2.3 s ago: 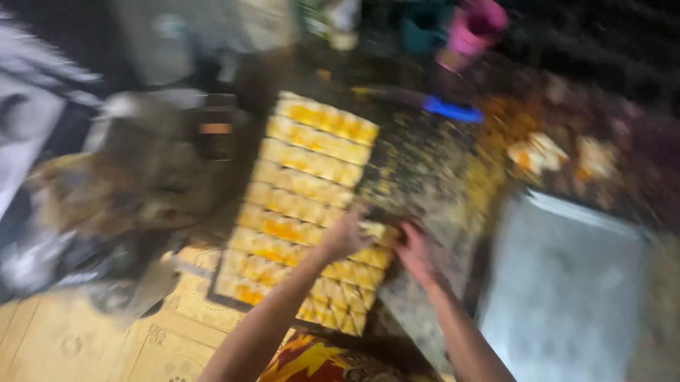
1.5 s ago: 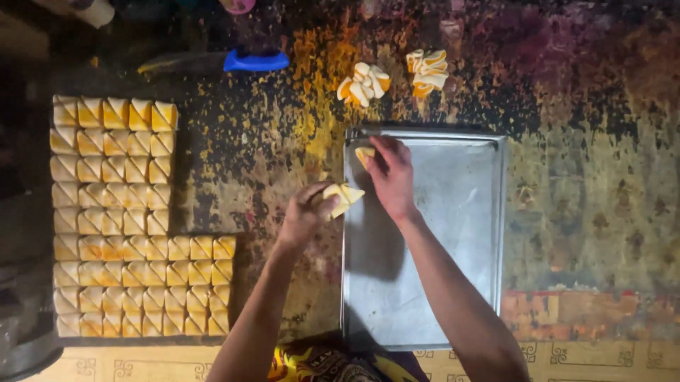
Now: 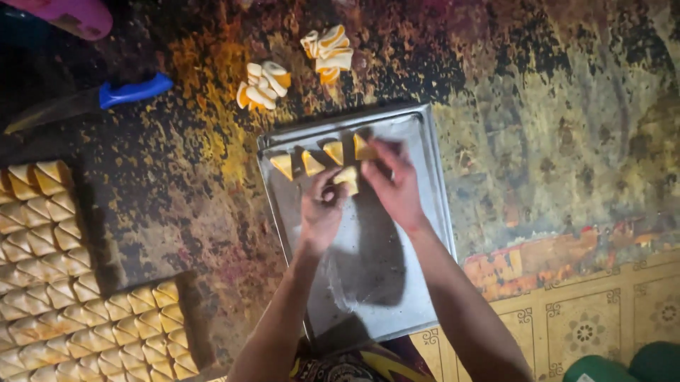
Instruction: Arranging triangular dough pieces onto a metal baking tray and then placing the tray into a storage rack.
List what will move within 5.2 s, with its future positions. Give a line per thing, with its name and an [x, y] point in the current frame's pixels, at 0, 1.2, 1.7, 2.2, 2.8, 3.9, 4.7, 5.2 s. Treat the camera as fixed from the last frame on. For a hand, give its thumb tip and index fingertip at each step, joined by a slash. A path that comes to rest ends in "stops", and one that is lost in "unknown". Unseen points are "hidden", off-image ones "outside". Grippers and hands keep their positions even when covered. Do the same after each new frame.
left hand: [347, 186]/[340, 169] [117, 308]/[120, 292] [140, 323]/[115, 286] [257, 291]/[255, 275] [305, 239]/[297, 223] [350, 223]/[344, 205] [405, 232]/[392, 198] [129, 331]/[131, 314]
right hand: [365, 163]/[368, 144] [215, 300]/[209, 285] [163, 304]/[158, 291] [243, 289]/[238, 278] [314, 235]/[313, 228] [370, 187]/[370, 176] [422, 179]/[423, 169] [217, 324]/[206, 316]

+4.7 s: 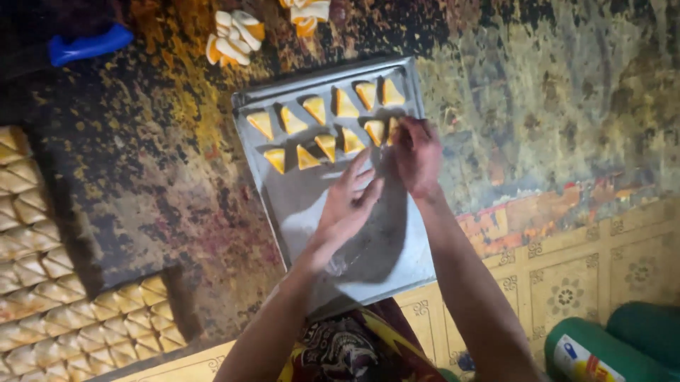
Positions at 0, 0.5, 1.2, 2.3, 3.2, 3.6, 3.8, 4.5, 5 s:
triangular dough piece: hidden hidden hidden hidden hidden [363, 220] [361, 195] [409, 164] [409, 164]
left hand: [382, 181]/[368, 148] [100, 304]/[101, 287] [146, 303]/[137, 291] [296, 236]/[283, 218] [341, 222]/[330, 200] [366, 223]/[353, 195] [374, 205]/[359, 182] [151, 306]/[153, 295] [117, 347]/[113, 335]
right hand: [399, 131]/[400, 118] [191, 289]/[179, 281] [147, 308]/[140, 298] [301, 194]/[301, 180] [355, 177]/[355, 169] [387, 183]/[390, 173] [384, 197]/[387, 180] [250, 289]/[241, 278] [123, 344]/[103, 331]

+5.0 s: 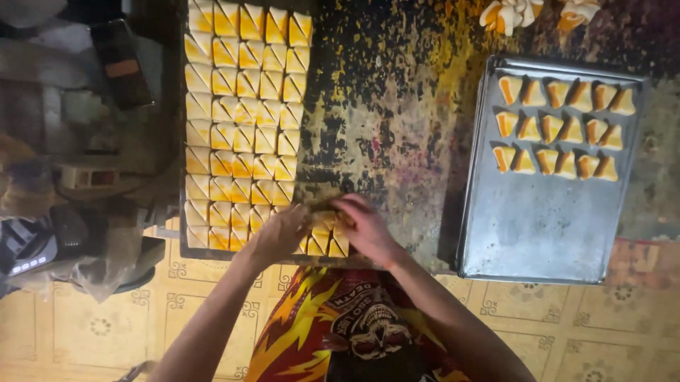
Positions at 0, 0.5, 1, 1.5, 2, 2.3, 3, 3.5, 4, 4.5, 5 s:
left hand: [315, 230]/[311, 219] [427, 241]/[415, 223] [500, 227]/[499, 211] [535, 231]/[530, 210] [554, 230]/[556, 206] [565, 230]/[567, 211] [646, 235]/[617, 202] [381, 237]/[379, 233] [302, 245]/[304, 239] [364, 268]/[354, 246] [480, 251]/[471, 234]
right hand: [334, 226]/[327, 208] [426, 235]/[427, 222] [528, 215]/[534, 194] [546, 217]/[552, 201] [562, 232]/[567, 217] [597, 202]/[611, 188] [620, 227]/[633, 212] [530, 241]/[527, 233] [312, 255]/[305, 242] [369, 260]/[369, 246] [509, 227]/[519, 215]

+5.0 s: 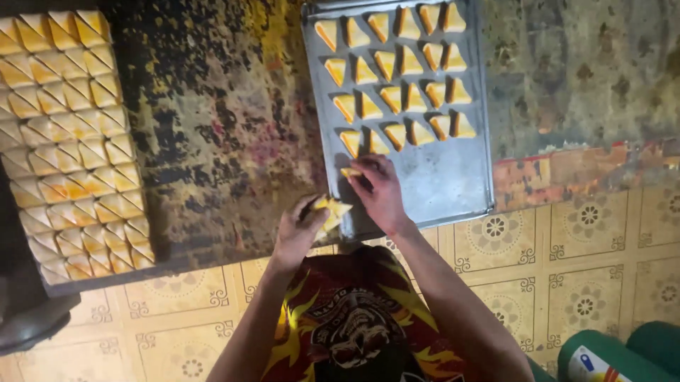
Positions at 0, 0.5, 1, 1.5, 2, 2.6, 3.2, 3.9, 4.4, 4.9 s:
triangular dough piece: hidden hidden hidden hidden [432, 180] [459, 157] stops
left hand: [330, 211]/[323, 195] [369, 203]/[359, 184] [394, 202]/[393, 184] [424, 199]/[423, 179] [463, 184]/[451, 160] [238, 190]/[241, 178] [35, 26]/[42, 18] [57, 19]/[48, 5] [260, 237]/[262, 221] [338, 245]/[330, 221]
right hand: [350, 177]/[352, 162] [379, 168]/[381, 154] [413, 173]/[417, 154] [432, 192]/[435, 173] [452, 190]/[454, 181] [385, 190]/[382, 175] [31, 36]/[14, 12] [69, 22]/[68, 5] [261, 226]/[262, 213] [357, 222]/[361, 203]

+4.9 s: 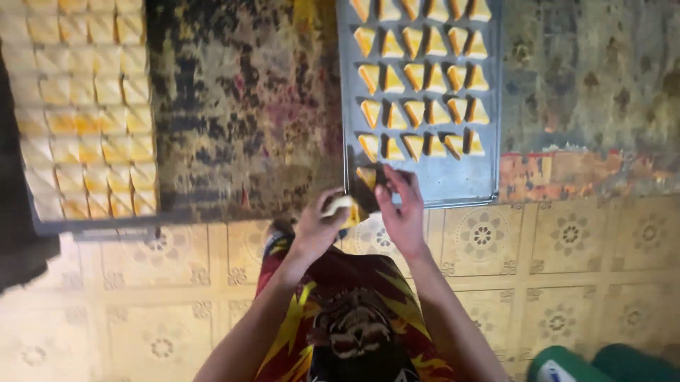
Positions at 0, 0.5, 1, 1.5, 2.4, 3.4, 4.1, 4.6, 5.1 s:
metal baking tray: [421, 90] [421, 90] [421, 90] [421, 90] [413, 90] [409, 86] [303, 293] outside outside
triangular dough piece: hidden hidden hidden [415, 197] [459, 172] hidden hidden hidden hidden
left hand: [353, 212]/[347, 189] [381, 217]/[379, 197] [398, 210]/[394, 196] [421, 210]/[419, 191] [387, 193]/[390, 168] [388, 201]/[391, 202] outside outside outside
right hand: [378, 188]/[384, 169] [395, 181]/[396, 167] [415, 189]/[421, 173] [437, 192]/[449, 173] [482, 187]/[502, 173] unknown

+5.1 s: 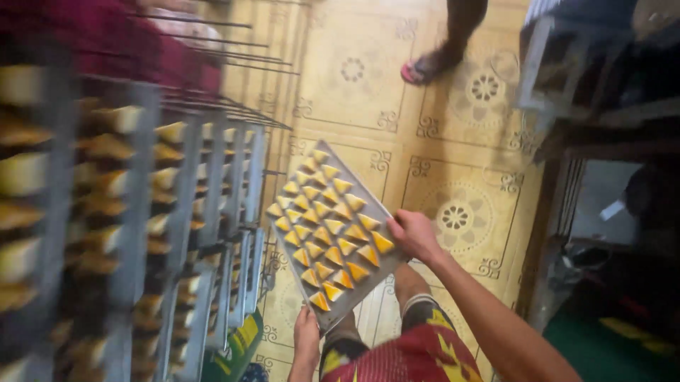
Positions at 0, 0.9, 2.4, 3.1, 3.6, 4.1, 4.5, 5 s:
metal baking tray: [335, 231] [287, 174] hidden hidden hidden hidden hidden hidden
left hand: [310, 313]/[312, 307] [303, 244]/[298, 241] [457, 249]/[457, 238] outside outside outside outside outside
right hand: [388, 219]/[398, 230] [303, 187]/[309, 181] outside outside unknown

